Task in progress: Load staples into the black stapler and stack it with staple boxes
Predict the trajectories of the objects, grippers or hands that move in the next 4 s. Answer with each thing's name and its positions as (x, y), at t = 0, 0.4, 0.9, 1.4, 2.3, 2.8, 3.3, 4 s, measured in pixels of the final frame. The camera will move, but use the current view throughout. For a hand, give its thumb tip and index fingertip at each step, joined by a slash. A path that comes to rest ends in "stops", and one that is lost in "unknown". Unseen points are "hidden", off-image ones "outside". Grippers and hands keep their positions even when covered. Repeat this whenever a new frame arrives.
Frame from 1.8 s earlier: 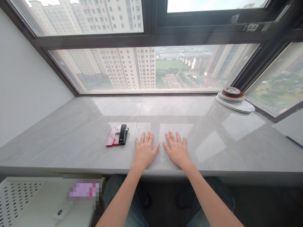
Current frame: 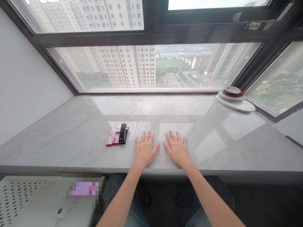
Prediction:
black stapler: (124, 134) (124, 134) (121, 132) (148, 135) (164, 133) stops
flat pink staple box: (116, 139) (116, 139) (116, 139) (116, 139) (116, 139) (116, 139) (142, 148) (164, 146)
left hand: (158, 144)/(155, 133) (158, 145)/(155, 134) (156, 152)/(154, 139) (149, 147)/(151, 141) (155, 148)/(154, 137) (140, 144)/(136, 135) (140, 152)/(142, 146) (158, 148)/(158, 138)
right hand: (166, 143)/(166, 133) (164, 139)/(165, 132) (115, 134)/(123, 123) (150, 135)/(144, 129) (182, 129)/(180, 126) (179, 140)/(178, 140) (166, 145)/(165, 150) (170, 141)/(173, 142)

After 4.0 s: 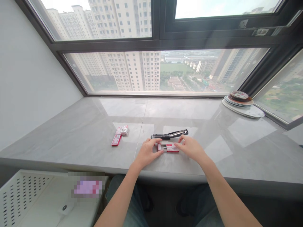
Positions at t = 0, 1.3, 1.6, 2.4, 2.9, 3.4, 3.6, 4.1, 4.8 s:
black stapler: (169, 135) (169, 135) (169, 135) (169, 140) (172, 140) (162, 139) (162, 140) (173, 139) (168, 142)
flat pink staple box: (169, 148) (167, 149) (166, 149) (167, 151) (167, 151) (167, 151) (167, 151) (156, 148) (161, 146)
left hand: (162, 151)/(163, 140) (161, 146)/(163, 144) (156, 140)/(155, 135) (161, 146)/(159, 143) (161, 146)/(159, 142) (160, 146)/(159, 142) (155, 144)/(158, 140) (156, 155)/(165, 143) (165, 152)/(164, 136)
right hand: (175, 144)/(177, 145) (171, 154)/(169, 149) (165, 149)/(165, 146) (163, 142)/(162, 139) (176, 142)/(175, 146) (167, 141)/(165, 138) (167, 142)/(166, 140) (171, 140)/(171, 140) (168, 143)/(167, 141)

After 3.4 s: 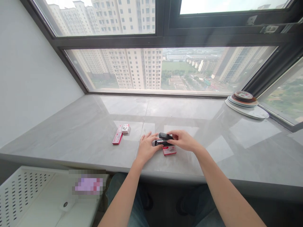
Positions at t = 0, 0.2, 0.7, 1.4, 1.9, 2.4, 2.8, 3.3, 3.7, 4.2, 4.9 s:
black stapler: (164, 139) (164, 139) (175, 139) (170, 142) stops
flat pink staple box: (169, 151) (169, 151) (158, 148) (164, 146) (165, 151) (165, 151) hidden hidden hidden hidden hidden
flat pink staple box: (117, 139) (117, 139) (117, 139) (117, 139) (124, 146) (162, 147) (164, 148) (164, 148) (164, 148) hidden hidden
flat pink staple box: (120, 130) (120, 130) (120, 130) (120, 130) (120, 130) (120, 130) (120, 130) (120, 133) (151, 145) (165, 147) (164, 147)
small white staple box: (125, 129) (125, 129) (125, 129) (125, 129) (125, 129) (125, 129) (125, 129) (125, 129) (125, 129) (125, 129) (153, 130)
left hand: (162, 145)/(161, 142) (157, 144)/(160, 139) (158, 154)/(167, 143) (167, 152)/(166, 136) (129, 147)/(125, 139) (161, 154)/(164, 142) (170, 160)/(170, 142) (122, 137)/(122, 128) (153, 152)/(152, 139) (171, 157)/(168, 138) (155, 128)/(153, 128)
right hand: (170, 141)/(167, 138) (169, 142)/(169, 140) (174, 140)/(174, 140) (170, 143)/(169, 141) (170, 143)/(170, 139) (170, 143)/(169, 140) (170, 144)/(169, 141) (170, 143)/(170, 140) (170, 143)/(169, 140) (175, 143)/(173, 138) (167, 159)/(168, 145)

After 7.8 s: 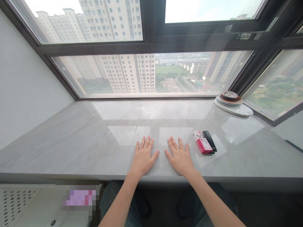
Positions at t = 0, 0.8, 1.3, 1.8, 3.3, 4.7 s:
black stapler: (210, 141) (210, 141) (210, 141) (210, 141) (158, 143) (163, 145)
flat pink staple box: (204, 146) (204, 146) (204, 146) (204, 146) (151, 145) (126, 150)
small white staple box: (198, 135) (198, 135) (198, 135) (198, 135) (150, 136) (150, 132)

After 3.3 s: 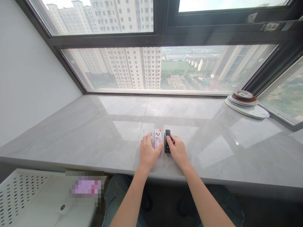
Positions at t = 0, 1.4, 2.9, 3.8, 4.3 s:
black stapler: (168, 141) (172, 144) (178, 144) stops
flat pink staple box: hidden (157, 143) (165, 155) (159, 154) (159, 155)
flat pink staple box: (158, 143) (133, 145) stops
left hand: (161, 142)/(153, 132) (161, 145)/(157, 136) (164, 161)/(163, 153) (161, 159)/(162, 150) (160, 159)/(160, 151)
right hand: (169, 137)/(168, 143) (172, 144)/(174, 137) (171, 152)/(172, 159) (165, 145)/(164, 145) (161, 147)/(159, 147)

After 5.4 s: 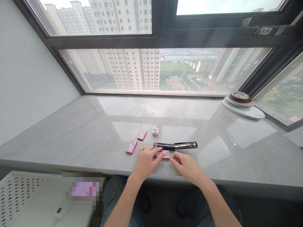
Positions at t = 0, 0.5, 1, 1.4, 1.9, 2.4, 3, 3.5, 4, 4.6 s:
black stapler: (175, 146) (174, 145) (160, 143) (165, 144) (167, 145) (172, 148) (138, 141) (126, 137) stops
flat pink staple box: (163, 154) (163, 155) (162, 155) (140, 148) (147, 146) hidden hidden hidden (119, 143) (119, 143)
flat pink staple box: (142, 134) (142, 134) (142, 134) (142, 134) (144, 135) hidden hidden hidden (117, 133) (117, 133)
flat pink staple box: (131, 146) (131, 146) (131, 146) (132, 144) hidden hidden hidden hidden (113, 143) (113, 143)
small white staple box: (155, 130) (155, 130) (155, 130) (155, 130) (155, 130) (156, 131) (134, 135) (121, 132) stops
left hand: (163, 155)/(163, 149) (167, 160)/(164, 150) (167, 161)/(164, 153) (144, 150)/(137, 147) (148, 146)/(145, 132) (162, 140)/(160, 130) (134, 142)/(135, 135) (120, 138)/(124, 131) (137, 143)/(142, 134) (161, 148)/(160, 137)
right hand: (173, 158)/(178, 165) (182, 142)/(182, 140) (162, 145)/(163, 143) (166, 145)/(168, 143) (168, 144)/(169, 142) (172, 144)/(171, 143) (138, 139)/(137, 138) (125, 136)/(125, 135) (166, 146)/(164, 136) unknown

